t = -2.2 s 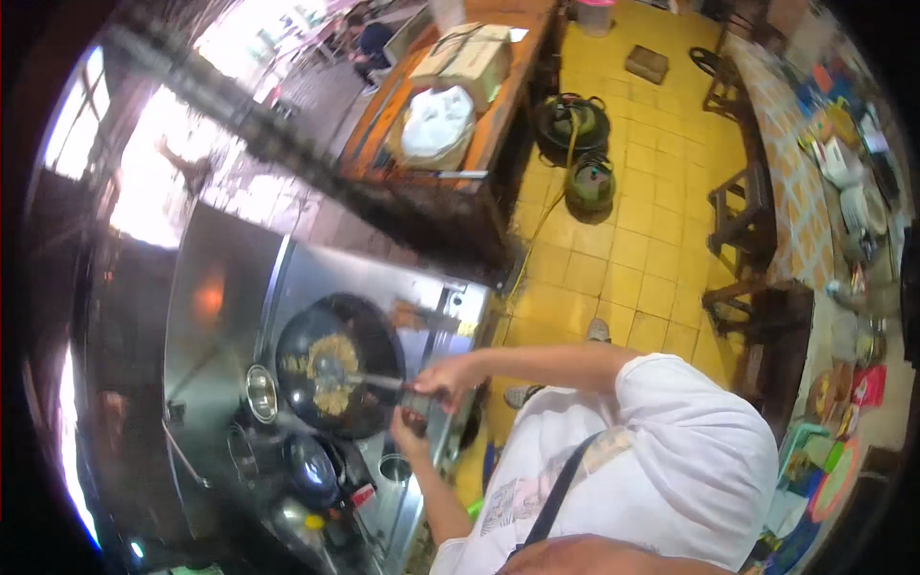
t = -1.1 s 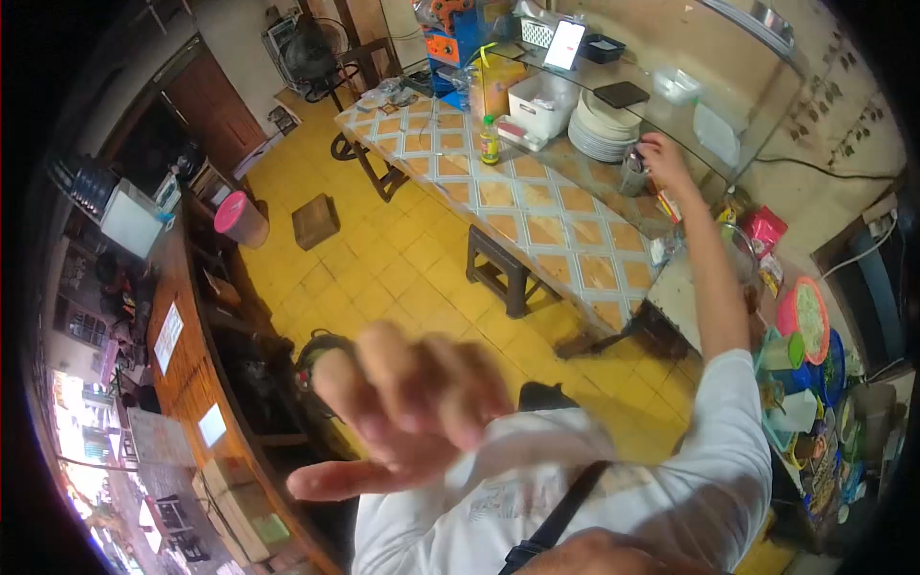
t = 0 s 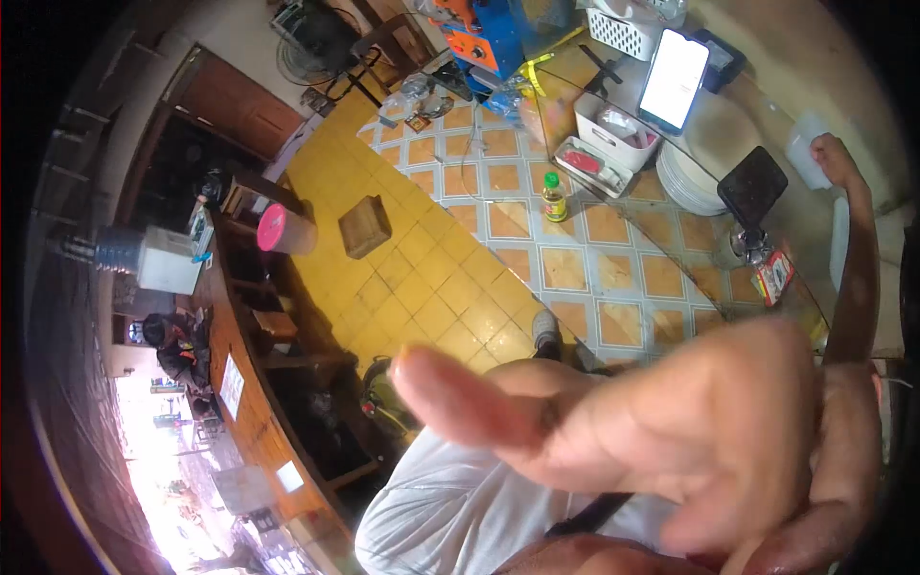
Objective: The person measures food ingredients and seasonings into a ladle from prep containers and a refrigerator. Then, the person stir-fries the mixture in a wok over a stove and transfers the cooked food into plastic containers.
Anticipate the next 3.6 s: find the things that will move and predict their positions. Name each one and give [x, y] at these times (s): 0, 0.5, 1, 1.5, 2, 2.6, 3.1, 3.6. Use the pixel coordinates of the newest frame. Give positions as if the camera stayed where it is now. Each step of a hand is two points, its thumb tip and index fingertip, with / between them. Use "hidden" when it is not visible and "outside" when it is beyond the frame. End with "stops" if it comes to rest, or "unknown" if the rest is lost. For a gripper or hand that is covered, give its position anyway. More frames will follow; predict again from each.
clear plastic container: [811, 149] [809, 136] [850, 144] [638, 294] [690, 307] [657, 389] hidden hidden
clear plastic container: [811, 149] [826, 171] [880, 217] [621, 363] [627, 342] [649, 308] stops
left hand: [451, 384]/[720, 556] [504, 254]/[513, 255] [532, 249]/[537, 241] [620, 364]/[657, 321] [645, 349]/[634, 305] [587, 412]/[551, 382] outside outside
right hand: [818, 149]/[816, 146] [831, 135]/[829, 125] [860, 210]/[871, 209] [639, 344]/[639, 337] [691, 345]/[692, 341] [647, 405]/[651, 393] [487, 524]/[470, 515] outside

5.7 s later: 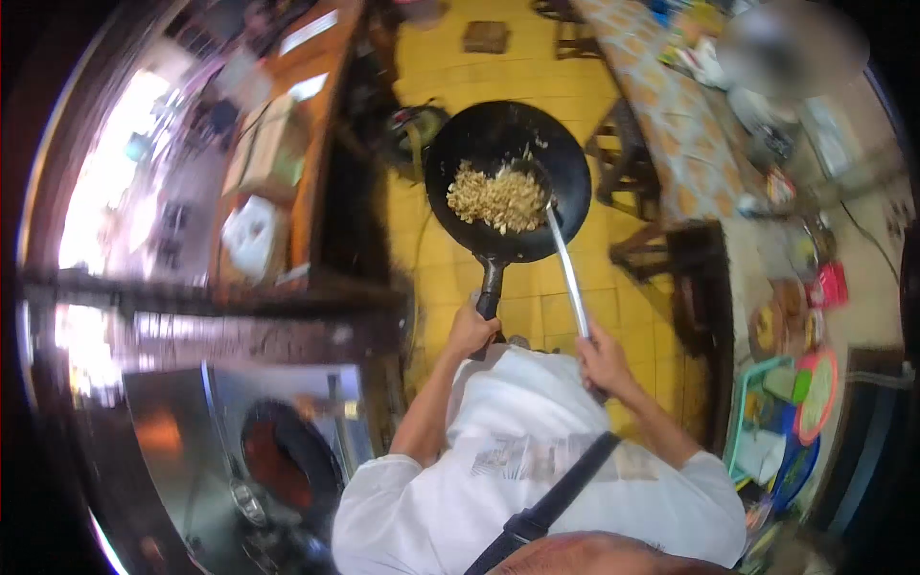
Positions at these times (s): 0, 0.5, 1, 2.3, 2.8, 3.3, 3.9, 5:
black wok: [507, 183] [580, 174] [576, 132] [634, 116] [643, 105] [655, 108] [663, 116] [658, 108]
long metal ladle: [561, 254] [586, 218] [658, 212] [689, 193] [714, 209] [721, 223] [718, 219] [716, 204]
left hand: [506, 312]/[499, 303] [487, 251]/[485, 248] [493, 210]/[495, 204] [603, 220]/[598, 211] [616, 212]/[609, 201] [615, 207]/[611, 193] stops
right hand: [593, 320]/[591, 298] [572, 304]/[572, 298] [610, 265]/[638, 256] [677, 288]/[688, 263] [688, 293]/[702, 271] [688, 303]/[704, 284] [685, 297]/[702, 279] [676, 282]/[693, 264]

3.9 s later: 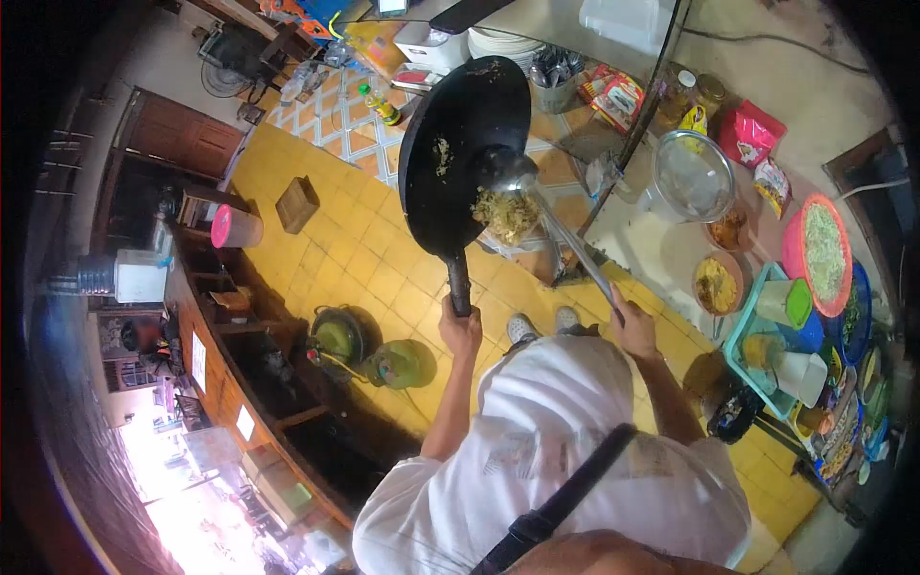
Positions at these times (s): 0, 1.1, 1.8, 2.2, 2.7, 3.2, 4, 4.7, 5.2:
black wok: [461, 158] [446, 160] [445, 169] [440, 175] [446, 179] [443, 178] [408, 473] outside outside
long metal ladle: [563, 234] [550, 222] [526, 203] [538, 216] [540, 210] [571, 230] [479, 322] [405, 547] outside
left hand: [470, 305]/[460, 295] [474, 308]/[461, 299] [471, 315]/[458, 305] [475, 321]/[462, 311] [499, 324]/[483, 317] [505, 322]/[488, 316] [524, 503]/[517, 502] [527, 555]/[530, 557] outside
right hand: [618, 313]/[618, 283] [596, 310]/[596, 279] [569, 299]/[573, 264] [591, 310]/[591, 274] [600, 294]/[597, 260] [642, 298]/[633, 268] [566, 370]/[545, 348] [447, 510]/[430, 511] outside/[432, 574]

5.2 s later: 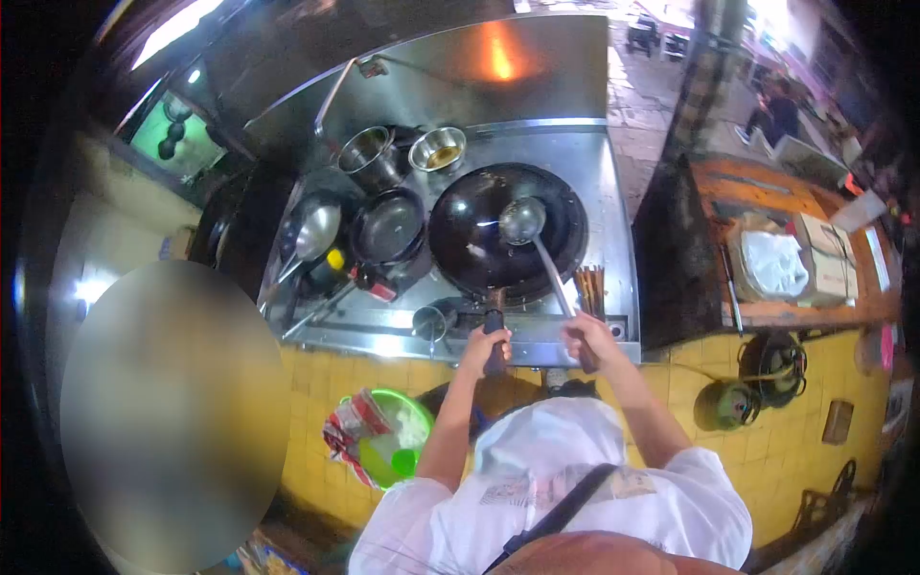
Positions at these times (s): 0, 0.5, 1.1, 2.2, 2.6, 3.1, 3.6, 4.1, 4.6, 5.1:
black wok: [503, 231] [528, 246] hidden hidden hidden hidden hidden hidden hidden hidden
left hand: [508, 331]/[506, 331] [494, 300]/[491, 307] [648, 463]/[646, 462] outside outside outside outside outside outside outside
right hand: [569, 320]/[566, 314] [688, 488]/[686, 482] unknown

